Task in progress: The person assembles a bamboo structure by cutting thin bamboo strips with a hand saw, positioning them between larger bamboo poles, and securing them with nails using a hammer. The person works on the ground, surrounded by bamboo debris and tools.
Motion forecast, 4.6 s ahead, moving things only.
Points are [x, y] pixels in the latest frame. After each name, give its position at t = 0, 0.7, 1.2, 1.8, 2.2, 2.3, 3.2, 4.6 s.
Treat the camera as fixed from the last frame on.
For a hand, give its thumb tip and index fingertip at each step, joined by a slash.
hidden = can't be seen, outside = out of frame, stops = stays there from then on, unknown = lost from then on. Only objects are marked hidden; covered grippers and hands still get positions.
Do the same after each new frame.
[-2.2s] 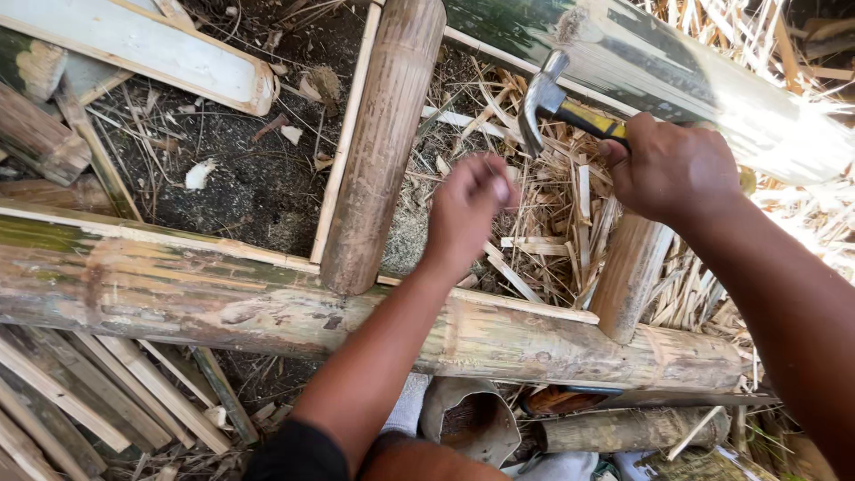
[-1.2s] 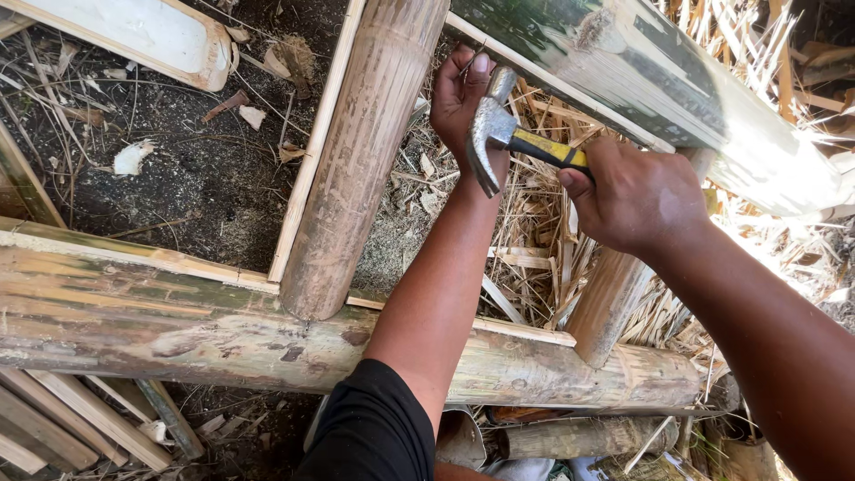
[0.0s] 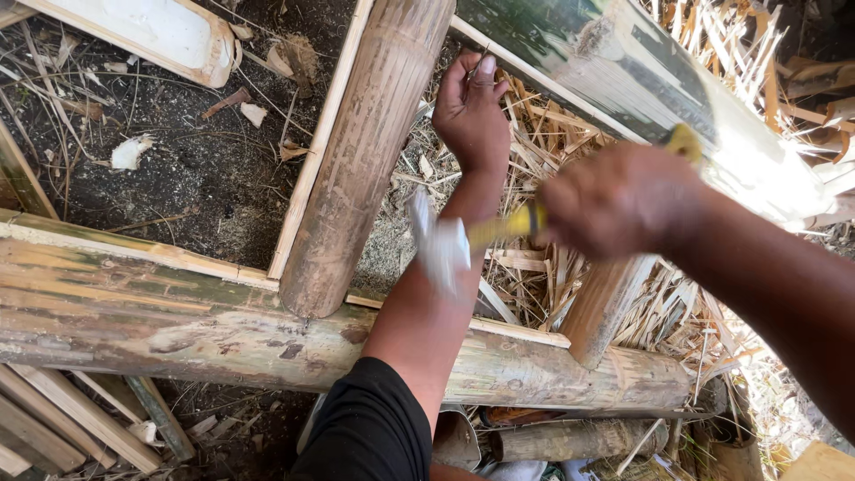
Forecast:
claw hammer with yellow and black handle: [508, 227] [526, 264] [544, 162] [579, 92] [544, 163] [547, 190] [374, 399] [354, 340]
left hand: [486, 61]/[482, 53] [510, 266]/[509, 260] [507, 263]/[507, 256] [495, 261]/[496, 259] [492, 270]/[496, 262] [491, 269]/[493, 263] [207, 371]/[207, 357] outside/[101, 471]
right hand: [528, 207]/[563, 188] [563, 239]/[580, 211] [582, 177]/[615, 150] [582, 137]/[630, 132] [569, 175]/[590, 154] [566, 180]/[591, 174] [393, 421]/[413, 390] [405, 344]/[404, 327]

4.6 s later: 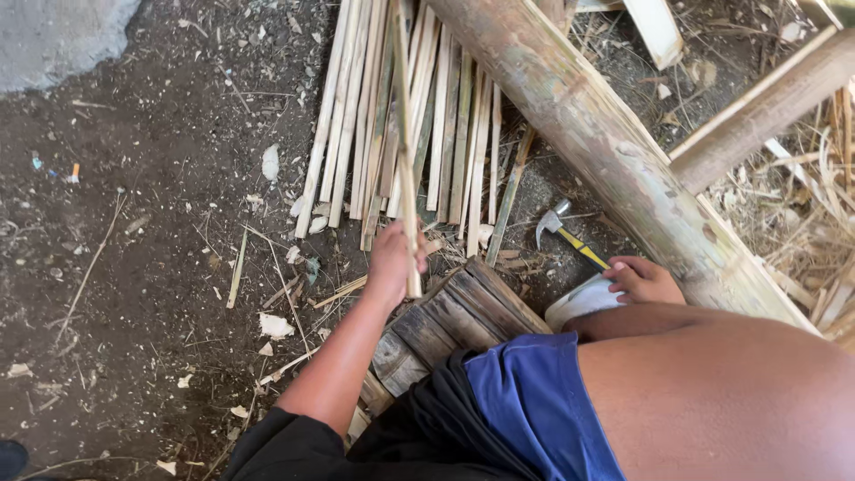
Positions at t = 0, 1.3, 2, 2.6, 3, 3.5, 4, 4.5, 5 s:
claw hammer with yellow and black handle: [580, 246] [633, 274] stops
hand saw with orange and black handle: [774, 459] [774, 459] [774, 459] [774, 459] [774, 459] [774, 459] [774, 459] [809, 472] outside
thin green and yellow bamboo strip: [405, 154] [801, 213] [721, 205] [704, 188] [703, 181] [707, 181] [832, 239] [711, 240] [703, 264]
left hand: [407, 237]/[420, 221] [780, 225]/[758, 217] [745, 185]/[722, 176] [727, 191]/[720, 178] [715, 206]/[716, 181] [719, 199]/[716, 181] [820, 230]/[785, 185] [715, 239]/[676, 221] [713, 263]/[678, 239]
right hand: [620, 264]/[612, 262] [689, 333]/[687, 339] [649, 265]/[667, 252] [632, 254]/[633, 244] [626, 255]/[624, 246] [631, 258]/[627, 248] [801, 360]/[842, 356] [689, 376]/[707, 392] outside

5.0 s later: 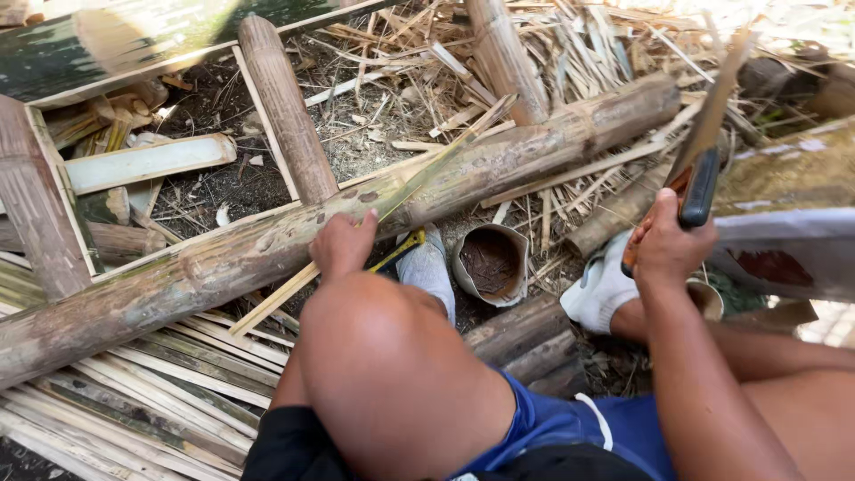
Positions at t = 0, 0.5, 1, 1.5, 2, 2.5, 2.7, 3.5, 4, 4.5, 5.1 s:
hand saw with orange and black handle: [711, 127] [448, 205] [422, 208] [462, 261] [453, 249] [387, 170] [385, 168] [395, 174] [417, 196] [435, 218] [404, 182]
thin green and yellow bamboo strip: [378, 214] [396, 208] [373, 213] [374, 217] [365, 216] [363, 223] [359, 218] [364, 214] [368, 216] stops
left hand: [373, 212]/[354, 223] [398, 203]/[374, 215] [394, 197]/[377, 213] [398, 196]/[378, 215] [392, 195]/[370, 212] [387, 218]/[367, 209] [382, 219]/[369, 210] [386, 218]/[367, 209] stops
right hand: [662, 189]/[662, 206] [512, 317]/[517, 318] [486, 310]/[491, 307] [546, 388]/[547, 382] [526, 359]/[530, 358] [443, 256]/[451, 268] [434, 256]/[442, 265] [440, 251]/[451, 262] [471, 273]/[481, 278] [488, 296]/[498, 299] [438, 246]/[455, 257]

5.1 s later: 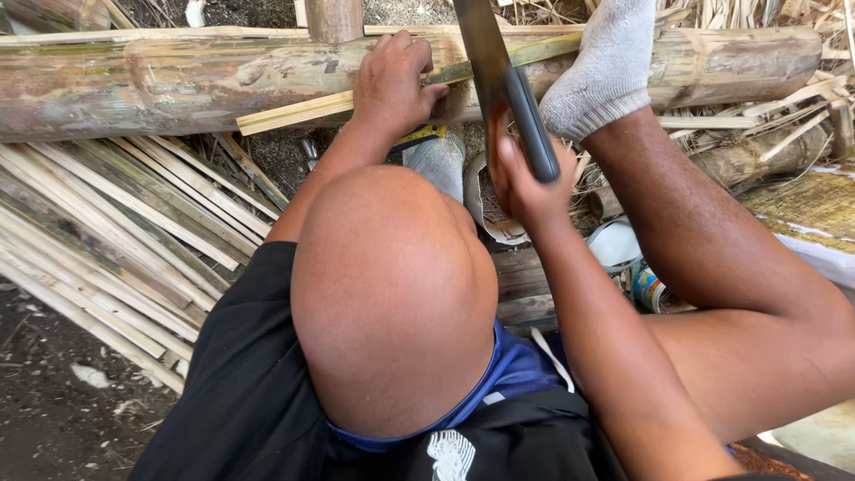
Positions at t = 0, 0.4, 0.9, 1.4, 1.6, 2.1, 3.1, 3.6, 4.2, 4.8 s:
hand saw with orange and black handle: [484, 47] [508, 142] [489, 75] [520, 34] outside [747, 21] [747, 103] stops
thin green and yellow bamboo strip: [421, 80] [418, 74] [428, 73] [430, 76] [445, 68] [468, 46] [564, 12] [424, 20] [428, 42] [401, 28]
short bamboo strip offcut: hidden hidden hidden hidden hidden hidden hidden [708, 30] [684, 6] [684, 6]
left hand: [447, 93]/[425, 75] [441, 90]/[418, 73] [441, 92]/[421, 74] [441, 79]/[422, 67] [438, 76]/[428, 56] [440, 65]/[441, 62] [515, 78]/[517, 45] [495, 67]/[498, 40] [490, 75]/[497, 43] [474, 95]/[474, 70]
right hand: [503, 152]/[517, 171] [551, 295]/[556, 297] [531, 220]/[538, 226] [547, 195]/[551, 194] [623, 186]/[622, 194] [761, 190]/[761, 197] [724, 20]/[688, 41] outside [510, 190]/[514, 177] [481, 124]/[482, 121]

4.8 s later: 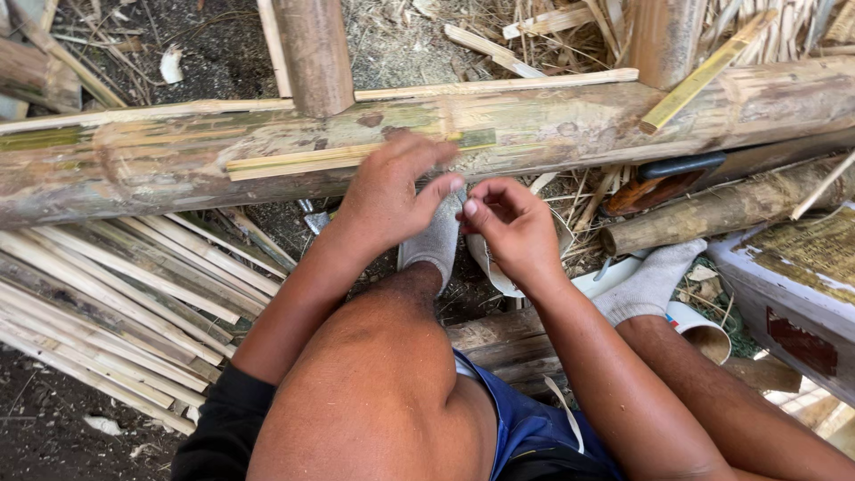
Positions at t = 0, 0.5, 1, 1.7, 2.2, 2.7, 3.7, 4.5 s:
claw hammer with yellow and black handle: [318, 222] [375, 236] [438, 253] [545, 214] [512, 205] [505, 187] [550, 221] [627, 221]
thin green and yellow bamboo strip: [355, 155] [355, 155] [342, 168] [332, 166] [329, 165] [330, 158] [335, 162] [419, 152]
left hand: [454, 188]/[455, 158] [405, 165]/[412, 150] [446, 146]/[454, 132] [442, 145]/[445, 140] [444, 152]/[446, 146] [446, 144]/[445, 143] [442, 149]/[442, 139] [529, 197]/[531, 170]
right hand: [465, 208]/[468, 201] [385, 223]/[379, 207] [437, 268]/[449, 258] [533, 249]/[529, 248] [502, 245]/[508, 249] [500, 231]/[508, 243] [538, 269]/[527, 275] [623, 253]/[608, 265]

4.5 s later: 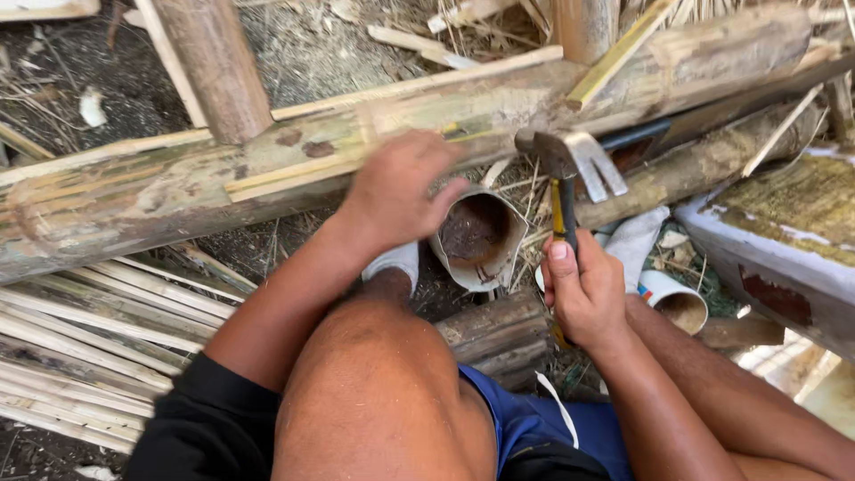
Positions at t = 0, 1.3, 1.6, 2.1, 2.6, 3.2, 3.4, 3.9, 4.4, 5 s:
claw hammer with yellow and black handle: [561, 207] [441, 230] [433, 215] [441, 202] [438, 201] [416, 236] [450, 246] [460, 248] [428, 233] [460, 199]
thin green and yellow bamboo strip: [341, 163] [366, 162] [429, 142] [435, 141] [433, 137] [435, 138] [417, 141] [426, 141] [434, 138] [374, 153]
left hand: [461, 194]/[459, 167] [243, 199]/[239, 190] [324, 176]/[317, 162] [342, 166]/[340, 156] [345, 165]/[342, 157] [342, 173]/[338, 159] [345, 173]/[339, 158] [340, 176]/[337, 161] [334, 180]/[332, 166] [272, 198]/[264, 182]
right hand: [557, 241]/[548, 253] [442, 267]/[446, 273] [435, 252]/[442, 261] [441, 231]/[457, 240] [439, 234]/[457, 242] [406, 269]/[418, 266] [443, 296]/[440, 292] [433, 300]/[442, 291] [409, 261]/[430, 262] [456, 231]/[475, 240]

